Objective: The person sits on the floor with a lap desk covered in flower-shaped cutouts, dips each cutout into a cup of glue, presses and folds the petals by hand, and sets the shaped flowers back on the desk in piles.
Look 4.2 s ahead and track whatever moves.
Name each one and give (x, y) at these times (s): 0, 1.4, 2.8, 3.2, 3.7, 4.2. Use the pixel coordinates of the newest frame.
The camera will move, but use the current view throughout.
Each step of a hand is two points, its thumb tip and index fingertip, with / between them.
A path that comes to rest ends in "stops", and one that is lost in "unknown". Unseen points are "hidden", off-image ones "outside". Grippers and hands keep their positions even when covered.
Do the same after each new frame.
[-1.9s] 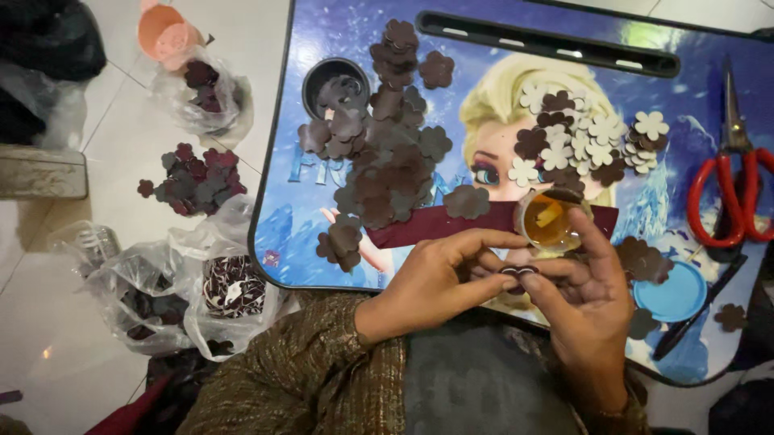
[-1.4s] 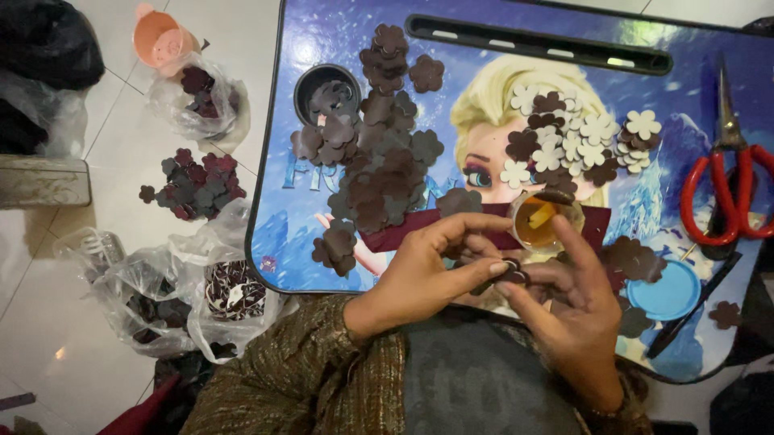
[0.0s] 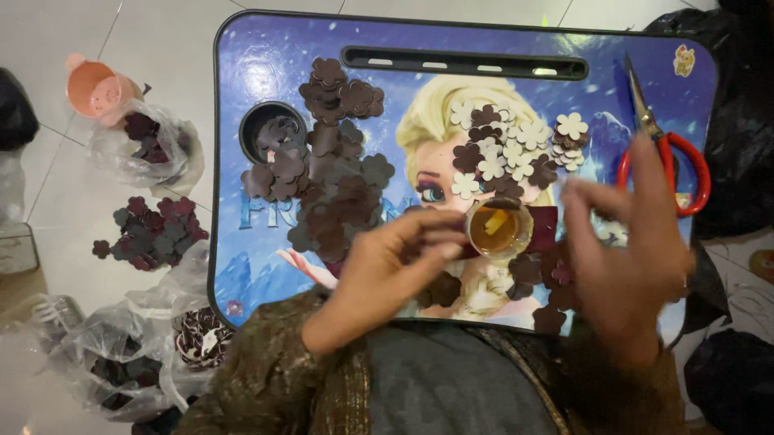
small brown flower cutout with white back: (568, 193) (448, 243) (458, 270) (458, 264) (441, 306) (480, 289)
left hand: (454, 251)/(462, 213) (434, 244)/(442, 222) (445, 264)/(449, 223) (441, 259)/(442, 214) (428, 295)/(430, 252) (386, 231)/(389, 213)
right hand: (574, 189)/(639, 150) (476, 285)/(501, 257) (486, 284)/(467, 265) (495, 299)/(482, 280) (462, 303)/(478, 268) (497, 293)/(526, 255)

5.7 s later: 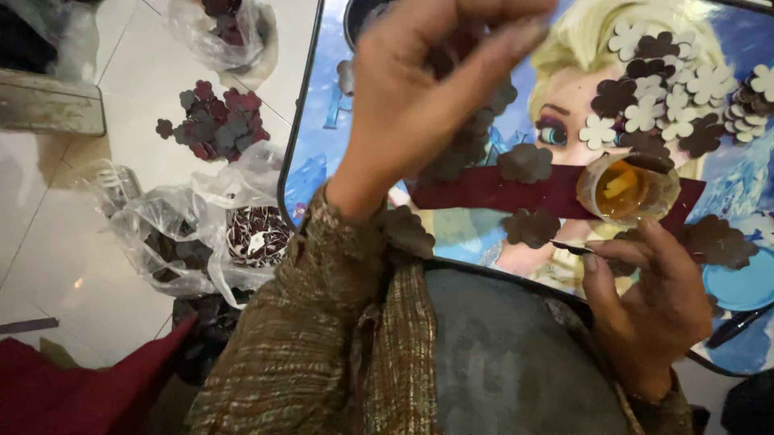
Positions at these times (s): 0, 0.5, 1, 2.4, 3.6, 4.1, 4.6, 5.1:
small brown flower cutout with white back: (572, 248) (575, 253) (600, 259) (487, 218) (555, 280) (529, 280) (522, 274) (522, 265)
large brown flower cutout: hidden hidden hidden (464, 139) (535, 263) (522, 279) (518, 276) (520, 268)
bunch of large brown flower cutouts: (406, 232) (408, 241) (492, 189) hidden (517, 203) stops
left hand: (519, 47)/(524, 29) (392, 269)/(410, 233) (489, 166)/(490, 127) (441, 142)/(454, 137) (508, 234)/(526, 199) (509, 247)/(525, 210) (503, 246)/(515, 202) (512, 267)/(504, 188)
right hand: (595, 256)/(651, 223) (595, 259)/(656, 225) (626, 275)/(701, 238) (501, 216)/(543, 136) (582, 286)/(645, 220) (548, 286)/(602, 209) (540, 279)/(598, 211) (546, 279)/(614, 214)

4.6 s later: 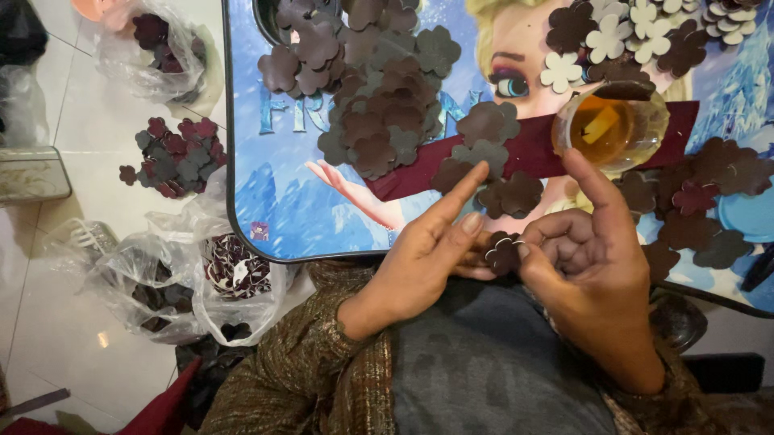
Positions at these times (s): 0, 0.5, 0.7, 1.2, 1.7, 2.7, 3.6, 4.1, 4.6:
small brown flower cutout with white back: (503, 251) (501, 240) (500, 241) (507, 236) (509, 236) (520, 229) (517, 231) (511, 231) (519, 225)
large brown flower cutout: (499, 254) (500, 245) (499, 245) (506, 241) (509, 241) (519, 232) (517, 234) (511, 235) (517, 227)
left hand: (472, 222)/(480, 170) (490, 244)/(465, 156) (489, 244)/(459, 153) (491, 244)/(447, 147) (491, 244)/(452, 148) (485, 240)/(448, 146) (491, 245)/(454, 146) (495, 246)/(457, 146) (508, 228)/(473, 132)
right hand: (525, 253)/(575, 159) (532, 251)/(594, 158) (535, 250)/(602, 156) (530, 246)/(584, 155) (527, 242)/(580, 156) (539, 232)/(591, 147) (534, 236)/(592, 148) (530, 241)/(589, 150) (530, 249)/(598, 147)

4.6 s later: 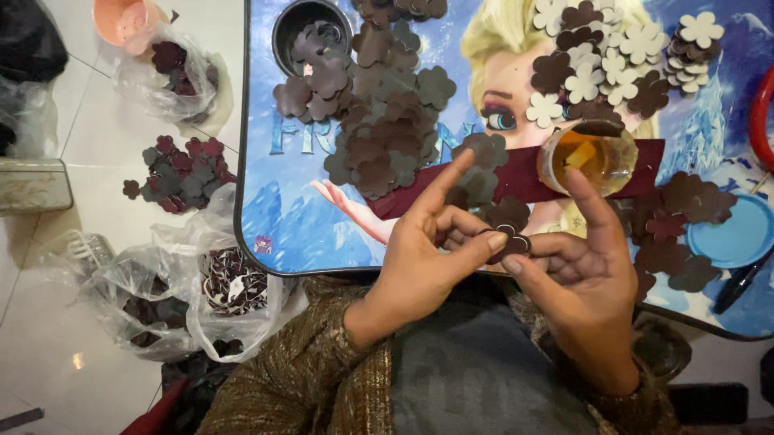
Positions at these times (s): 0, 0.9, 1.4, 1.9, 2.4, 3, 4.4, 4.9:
small brown flower cutout with white back: (507, 243) (502, 222) outside (432, 14) stops
large brown flower cutout: (505, 245) (502, 224) outside (432, 15) stops
small brown flower cutout with white back: hidden hidden hidden (678, 91) (747, 138) (497, 216) (521, 240) (512, 246)
left hand: (497, 245)/(466, 158) (498, 234)/(473, 145) outside (418, 141)/(413, 89) (497, 231)/(507, 198) (484, 224)/(497, 203) (496, 241)/(506, 196) (495, 240)/(502, 193)
right hand: (516, 264)/(575, 175) (542, 258)/(599, 178) (615, 251)/(701, 168) (663, 113)/outside outside (560, 208)/(605, 169) (543, 271)/(525, 246) (546, 263)/(528, 238)

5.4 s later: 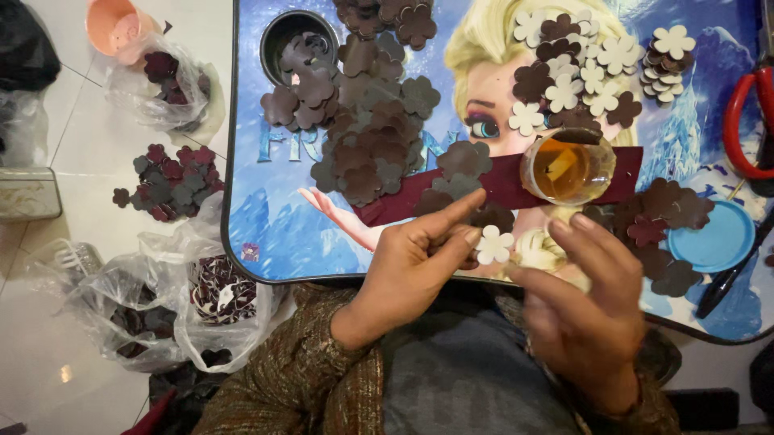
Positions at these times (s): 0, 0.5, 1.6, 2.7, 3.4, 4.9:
bunch of large brown flower cutouts: (449, 195) (449, 195) (443, 203) (448, 200) (407, 205) (407, 205)
small brown flower cutout with white back: (493, 244) (492, 290) (452, 232) (488, 271) (512, 286) (488, 278)
large brown flower cutout: hidden hidden hidden (453, 196) (471, 231) (482, 280)
left hand: (473, 240)/(478, 195) (479, 275)/(494, 259) (417, 215)/(423, 185) (461, 226)/(458, 197) (429, 215)/(467, 204) (470, 253)/(484, 205)
right hand: (542, 286)/(527, 267) (512, 290)/(534, 266) (466, 228)/(481, 166) (507, 273)/(539, 198) (534, 285)/(578, 205) (507, 273)/(529, 195)

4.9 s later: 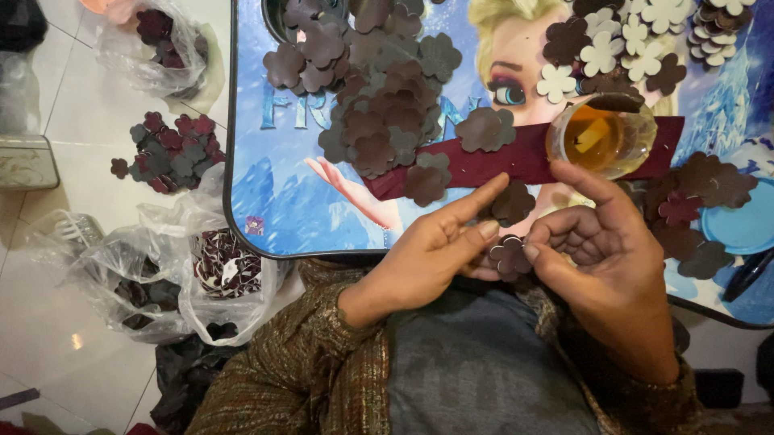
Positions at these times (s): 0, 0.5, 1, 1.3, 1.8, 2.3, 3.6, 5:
small brown flower cutout with white back: (510, 256) (504, 262) (503, 251) (513, 239) (523, 235) (523, 231) (527, 227) (521, 227)
large brown flower cutout: (503, 259) (503, 265) (502, 256) (512, 244) (523, 239) (523, 236) stops
left hand: (492, 230)/(507, 179) (484, 223)/(495, 172) (496, 256)/(477, 157) (504, 251)/(471, 142) (510, 243)/(467, 138) (506, 242)/(458, 135) (503, 230)/(469, 141) (503, 241)/(458, 136)
right hand: (532, 251)/(560, 167) (523, 258)/(542, 175) (527, 254)/(558, 170) (533, 257)/(575, 172) (540, 243)/(578, 169) (542, 238)/(575, 168) (539, 233)/(579, 161) (535, 223)/(570, 165)

